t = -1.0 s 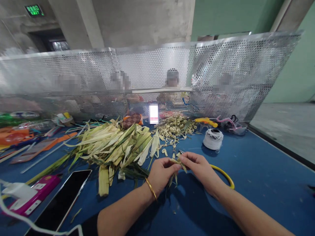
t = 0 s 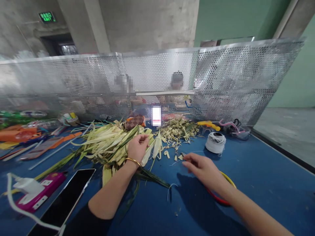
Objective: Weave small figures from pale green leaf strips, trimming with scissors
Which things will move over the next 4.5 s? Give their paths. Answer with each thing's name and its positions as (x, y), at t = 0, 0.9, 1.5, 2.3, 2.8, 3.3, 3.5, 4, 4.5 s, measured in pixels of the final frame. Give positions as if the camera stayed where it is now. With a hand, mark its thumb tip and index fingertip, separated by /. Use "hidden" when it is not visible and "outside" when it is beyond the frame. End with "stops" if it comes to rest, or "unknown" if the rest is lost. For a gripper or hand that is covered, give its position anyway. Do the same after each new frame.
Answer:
wide whitish husk leaf: (157, 146) (156, 142) (188, 164) (177, 181) (180, 168) (187, 155) (177, 166) (160, 172) (160, 172)
long dark green leaf: (154, 178) (154, 178) hidden hidden hidden (155, 187) (144, 192) (156, 202) (156, 202)
small knotted husk piece: hidden hidden hidden hidden hidden (142, 186) (124, 228) stops
folded green corn husk bundle: (144, 144) (144, 144) (144, 144) (144, 144) (144, 144) (144, 144) (144, 144) (145, 143) (154, 145)
left hand: (149, 139)/(149, 137) (156, 147)/(156, 149) (180, 156)/(180, 157) (181, 158)/(179, 161) (174, 152)/(177, 159) (146, 182)/(149, 176) (152, 160)/(147, 164) (140, 141)/(140, 144) (147, 142)/(148, 144)
right hand: (184, 162)/(183, 162) (184, 168)/(184, 170) (182, 166)/(174, 163) (175, 166)/(176, 174) (186, 155)/(186, 161) (194, 150)/(197, 152) (183, 157)/(186, 162) (182, 162)/(182, 155) (183, 162)/(181, 154)

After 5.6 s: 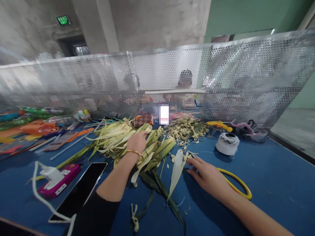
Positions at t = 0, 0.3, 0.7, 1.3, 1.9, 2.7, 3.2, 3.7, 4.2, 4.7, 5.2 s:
long pale green leaf strip: hidden hidden (140, 116) (184, 146) (181, 155) (177, 158) (184, 169) (191, 176) (198, 168) (188, 173) (185, 181)
right hand: (190, 169)/(185, 165) (190, 170)/(185, 166) (190, 169)/(185, 165) (199, 154)/(199, 161) (186, 164)/(193, 169) (189, 171)/(191, 175) (193, 159)/(193, 159) (192, 158)/(198, 166) (189, 160)/(194, 167) (191, 161)/(195, 167) (201, 153)/(205, 157)

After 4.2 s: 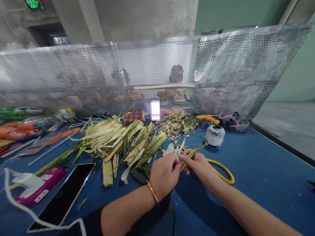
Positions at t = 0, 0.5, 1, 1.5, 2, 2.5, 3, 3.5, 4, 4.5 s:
long pale green leaf strip: (186, 161) (177, 167) (174, 175) (164, 167) (162, 160) (161, 159) (163, 162) (170, 150) (175, 154) (182, 164)
scissors with red and yellow handles: (214, 167) (214, 167) (214, 167) (210, 168) (207, 159) (209, 158) (207, 156) (206, 153) (202, 160) (198, 160)
left hand: (179, 163)/(177, 169) (185, 163)/(178, 162) (185, 169)/(181, 170) (175, 158)/(175, 163) (170, 151)/(170, 156) (169, 149)/(170, 154) (173, 154)/(174, 159) (169, 144)/(168, 146) (178, 151)/(174, 152) (185, 165)/(183, 166)
right hand: (177, 154)/(183, 160) (180, 155)/(184, 160) (189, 146)/(193, 150) (202, 161)/(201, 156) (203, 162)/(196, 150) (198, 157)/(193, 151) (195, 157)/(193, 155) (197, 153)/(197, 147) (189, 154)/(191, 150) (183, 165)/(189, 154)

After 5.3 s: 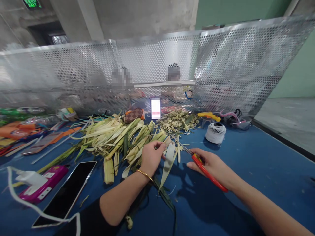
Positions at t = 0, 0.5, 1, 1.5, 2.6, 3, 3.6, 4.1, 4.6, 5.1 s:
long pale green leaf strip: (162, 147) (164, 147) (166, 146) (164, 148) (179, 181) (175, 173) (176, 178) (177, 185) (184, 183) (183, 185)
scissors with red and yellow handles: (199, 164) (197, 166) (198, 166) (200, 163) (211, 161) stops
left hand: (165, 144)/(166, 147) (170, 145)/(168, 151) (171, 145)/(168, 150) (171, 144)/(167, 148) (174, 150)/(170, 154) (169, 150)/(167, 153) (170, 151)/(167, 154) (172, 154)/(168, 157) (174, 155)/(174, 158) (178, 155)/(177, 160)
right hand: (186, 164)/(187, 157) (184, 165)/(185, 162) (184, 166)/(186, 167) (191, 157)/(194, 157) (169, 159)/(176, 165) (167, 157)/(173, 165) (166, 159)/(174, 166) (168, 163)/(174, 170) (173, 157)/(177, 161) (173, 156)/(177, 157)

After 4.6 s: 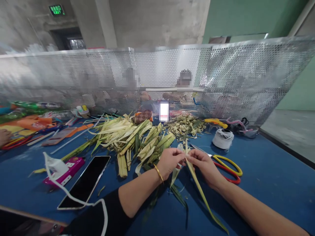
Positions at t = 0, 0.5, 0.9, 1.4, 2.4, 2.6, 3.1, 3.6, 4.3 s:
long pale green leaf strip: (196, 180) (195, 182) (195, 184) (195, 184) (188, 181) (191, 179) (187, 177) (190, 171) (193, 156)

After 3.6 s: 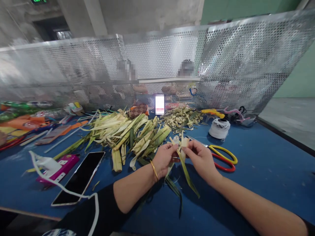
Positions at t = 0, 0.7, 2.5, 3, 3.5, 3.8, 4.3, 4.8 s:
long pale green leaf strip: (183, 163) (186, 148) (190, 152) (187, 155) stops
left hand: (181, 144)/(177, 150) (177, 141)/(176, 148) (183, 151)/(186, 152) (100, 153)/(95, 147) (104, 158)/(92, 160) (102, 158)/(92, 160) (103, 158)/(92, 156) (101, 157)/(90, 154)
right hand: (182, 147)/(187, 153) (185, 146)/(185, 150) (187, 143)/(188, 150) (183, 147)/(185, 153) stops

